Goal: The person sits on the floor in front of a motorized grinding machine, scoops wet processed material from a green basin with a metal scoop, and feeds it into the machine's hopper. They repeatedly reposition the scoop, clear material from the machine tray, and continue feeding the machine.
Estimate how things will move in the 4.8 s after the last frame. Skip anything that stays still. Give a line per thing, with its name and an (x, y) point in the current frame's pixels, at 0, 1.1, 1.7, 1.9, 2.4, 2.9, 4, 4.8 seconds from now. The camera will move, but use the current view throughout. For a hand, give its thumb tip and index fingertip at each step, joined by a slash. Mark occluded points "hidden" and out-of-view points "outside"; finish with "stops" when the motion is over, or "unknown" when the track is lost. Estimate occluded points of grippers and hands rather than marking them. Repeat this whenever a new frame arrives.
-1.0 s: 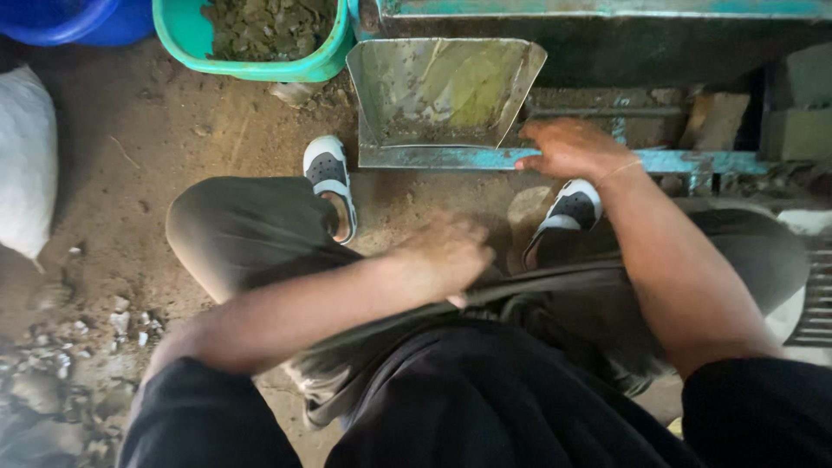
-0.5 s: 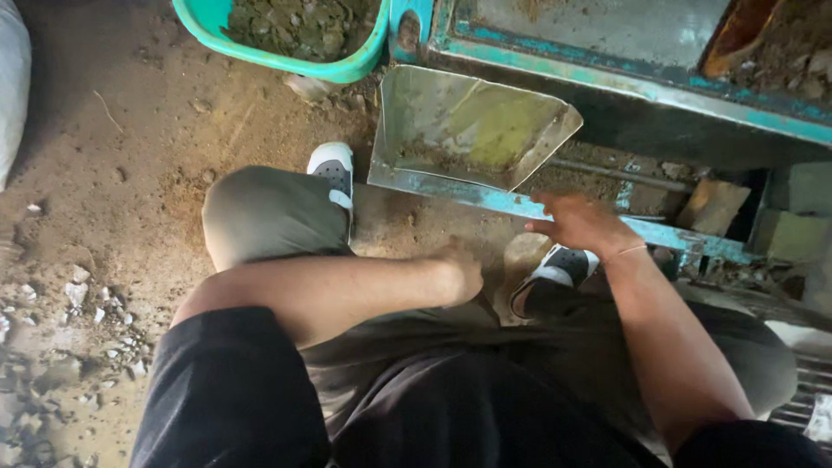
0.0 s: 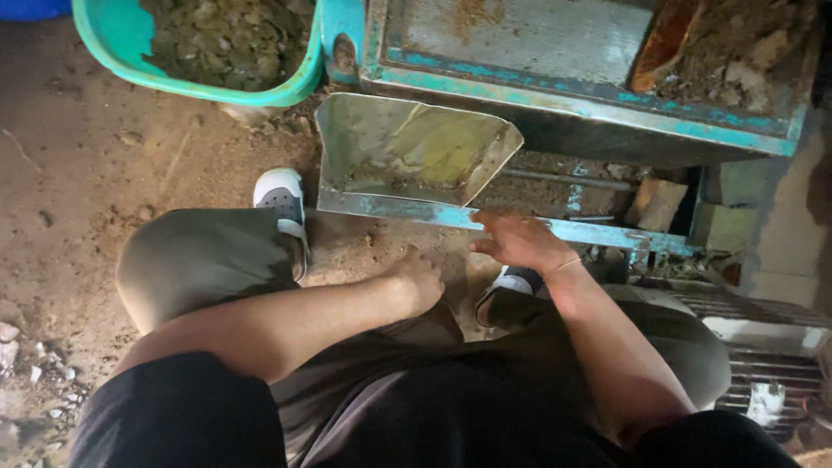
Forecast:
right hand: (471, 247)/(472, 216) (469, 258)/(471, 228) (464, 259)/(467, 230) (463, 260)/(465, 229) (463, 260)/(465, 230) (462, 263)/(464, 232) (460, 267)/(462, 236) (462, 270)/(465, 239)

